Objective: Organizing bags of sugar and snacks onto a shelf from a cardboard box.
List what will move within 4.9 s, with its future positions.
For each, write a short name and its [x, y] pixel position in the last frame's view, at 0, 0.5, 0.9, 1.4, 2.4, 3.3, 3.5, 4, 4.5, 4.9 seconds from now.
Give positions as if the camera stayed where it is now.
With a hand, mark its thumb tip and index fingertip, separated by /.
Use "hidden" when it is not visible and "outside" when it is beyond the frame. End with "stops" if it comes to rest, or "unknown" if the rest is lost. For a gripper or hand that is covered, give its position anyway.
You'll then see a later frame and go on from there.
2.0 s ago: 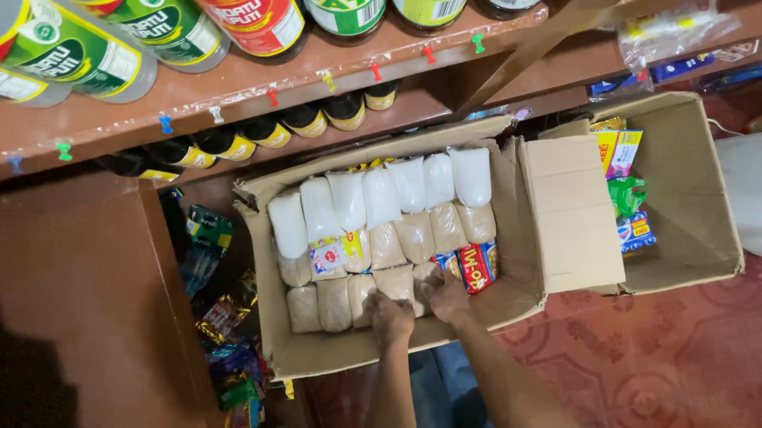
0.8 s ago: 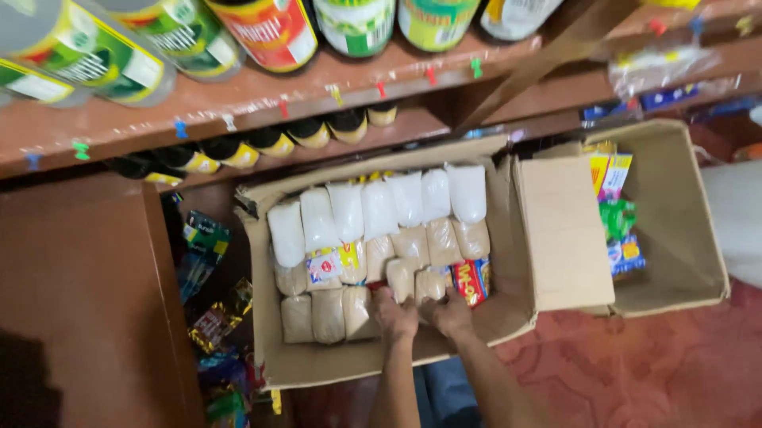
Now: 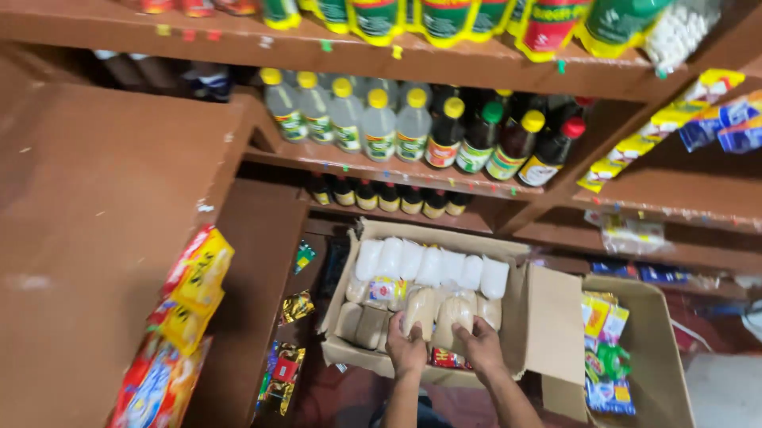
brown sugar bag: [419, 313] [325, 327] outside outside hidden hidden hidden hidden hidden hidden
brown sugar bag: [455, 319] [391, 318] [249, 394] outside outside outside outside outside outside outside
left hand: [417, 324]/[405, 312] [331, 348]/[309, 333] outside outside unknown
right hand: [456, 325]/[456, 319] [399, 323]/[397, 310] [271, 389]/[263, 361] outside outside outside outside outside outside outside

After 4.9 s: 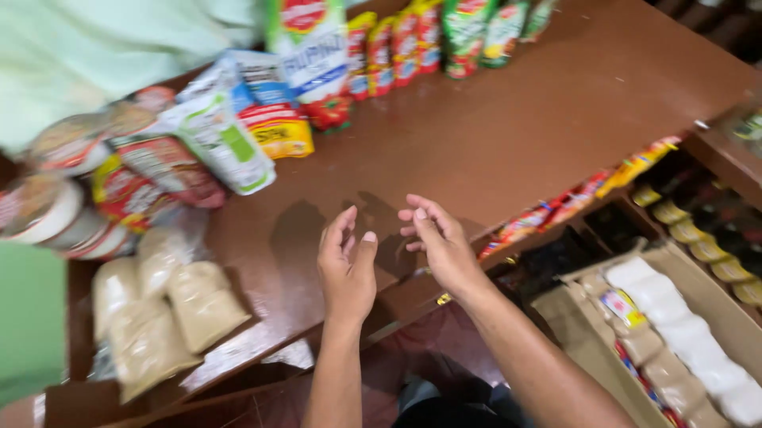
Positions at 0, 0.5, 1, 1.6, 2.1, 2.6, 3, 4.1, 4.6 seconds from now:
brown sugar bag: hidden hidden [567, 307] [567, 307] [567, 307] [566, 307] [572, 308] [577, 322] [607, 302]
brown sugar bag: hidden hidden [581, 329] [581, 329] [581, 329] [580, 330] [590, 330] [593, 344] [628, 333]
left hand: [370, 236]/[354, 209] [627, 219]/[615, 193] outside [665, 301]/[659, 288] [603, 302]/[594, 291] [575, 310]/[562, 298] [584, 314]/[567, 298] [586, 323]/[582, 309] [619, 301]/[613, 285]
right hand: [421, 211]/[409, 199] [674, 218]/[652, 203] outside [692, 326]/[678, 323] [618, 322]/[608, 324] [592, 324]/[589, 332] [596, 316]/[597, 329] [603, 340]/[608, 350] [641, 328]/[644, 331]

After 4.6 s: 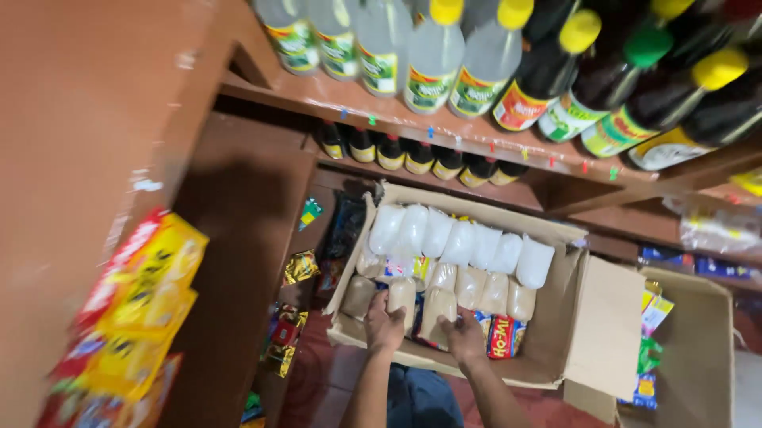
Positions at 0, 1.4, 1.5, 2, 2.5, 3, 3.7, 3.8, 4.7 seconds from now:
brown sugar bag: [438, 315] outside outside outside outside outside outside outside hidden
right hand: [440, 317]/[445, 309] outside outside outside outside outside outside outside outside

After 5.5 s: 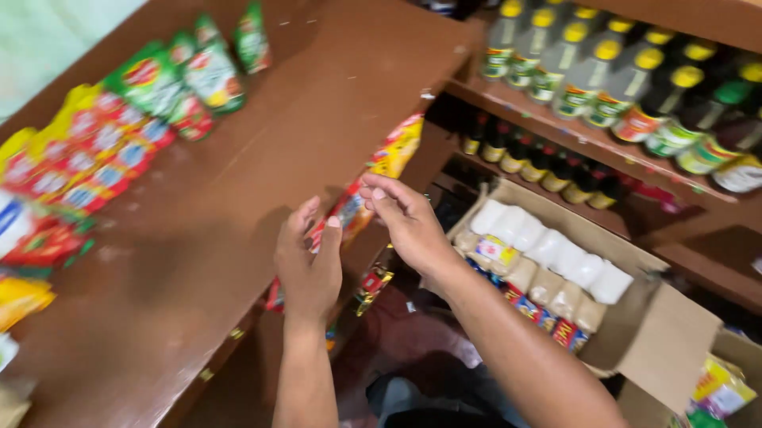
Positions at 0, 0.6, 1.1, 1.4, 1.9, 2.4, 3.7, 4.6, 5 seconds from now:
brown sugar bag: hidden [442, 251] [442, 251] [442, 251] [435, 251] [462, 249] [512, 256] [515, 200] [394, 221]
brown sugar bag: [544, 287] [544, 287] [544, 287] [544, 287] [530, 269] [532, 266] [540, 278] [572, 198] [464, 193]
left hand: [332, 221]/[315, 200] [575, 233]/[564, 217] [510, 269]/[505, 263] [463, 253]/[455, 249] [442, 261]/[426, 247] [466, 258]/[453, 242] [513, 260]/[505, 245] [517, 211]/[496, 191] [402, 229]/[368, 210]
right hand: [378, 192]/[366, 177] [609, 228]/[598, 220] [559, 285]/[552, 282] [526, 278]/[523, 276] [525, 278]/[527, 286] [522, 274]/[532, 282] [539, 284]/[547, 279] [577, 215]/[588, 190] [480, 204]/[482, 170]

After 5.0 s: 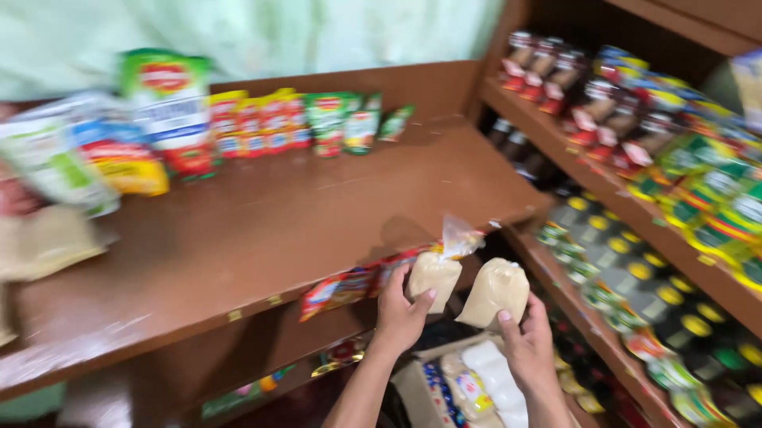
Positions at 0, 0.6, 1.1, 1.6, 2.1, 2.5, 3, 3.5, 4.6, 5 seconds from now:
brown sugar bag: [433, 281] [157, 271] [20, 296] [6, 280] [16, 279] outside outside outside hidden hidden
brown sugar bag: [495, 294] [256, 253] [130, 266] [130, 266] [111, 266] [99, 278] [58, 262] [64, 273] hidden hidden
left hand: [433, 292]/[415, 263] [168, 284]/[143, 261] [32, 298]/outside [20, 299]/outside [52, 309]/[53, 288] [23, 278]/[13, 252] [62, 288]/[51, 265] [69, 270]/[54, 245] [474, 319]/[471, 300] [541, 402]/[540, 388]
right hand: [502, 311]/[514, 288] [276, 266]/[286, 240] [159, 277]/[173, 246] [159, 277]/[174, 252] [142, 277]/[155, 249] [128, 283]/[140, 267] [97, 277]/[126, 269] [131, 268]/[156, 252] [493, 327]/[494, 322] outside

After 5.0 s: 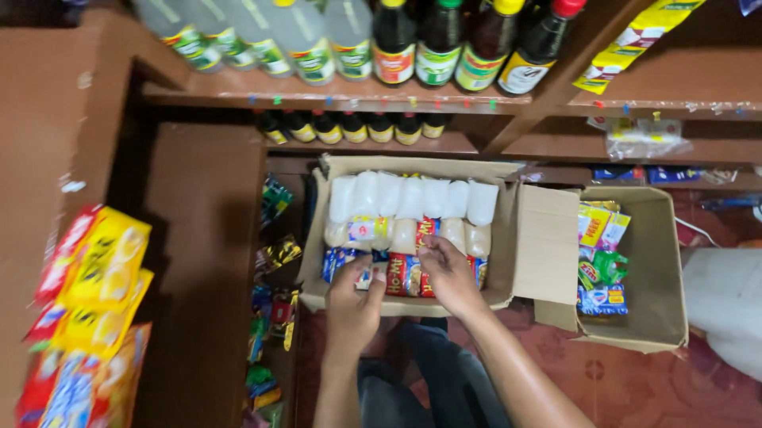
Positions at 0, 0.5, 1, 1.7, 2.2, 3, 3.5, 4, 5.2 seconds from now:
brown sugar bag: [404, 235] [404, 235] [404, 235] [410, 233] [420, 241] [418, 241] [406, 223] [357, 220] outside
brown sugar bag: [452, 233] [452, 233] [452, 233] [439, 242] [443, 250] [445, 248] [443, 221] [421, 204] outside
left hand: [379, 276]/[369, 257] [412, 256]/[404, 250] [408, 249]/[392, 235] [422, 244]/[408, 239] [424, 250]/[410, 245] [423, 246]/[408, 234] [411, 228]/[394, 216] [367, 230]/[340, 212] outside
right hand: [423, 252]/[424, 242] [450, 242]/[454, 240] [442, 245]/[457, 235] [443, 246]/[452, 248] [443, 254]/[453, 244] [444, 249]/[456, 242] [445, 221]/[451, 208] [424, 209]/[429, 182] outside

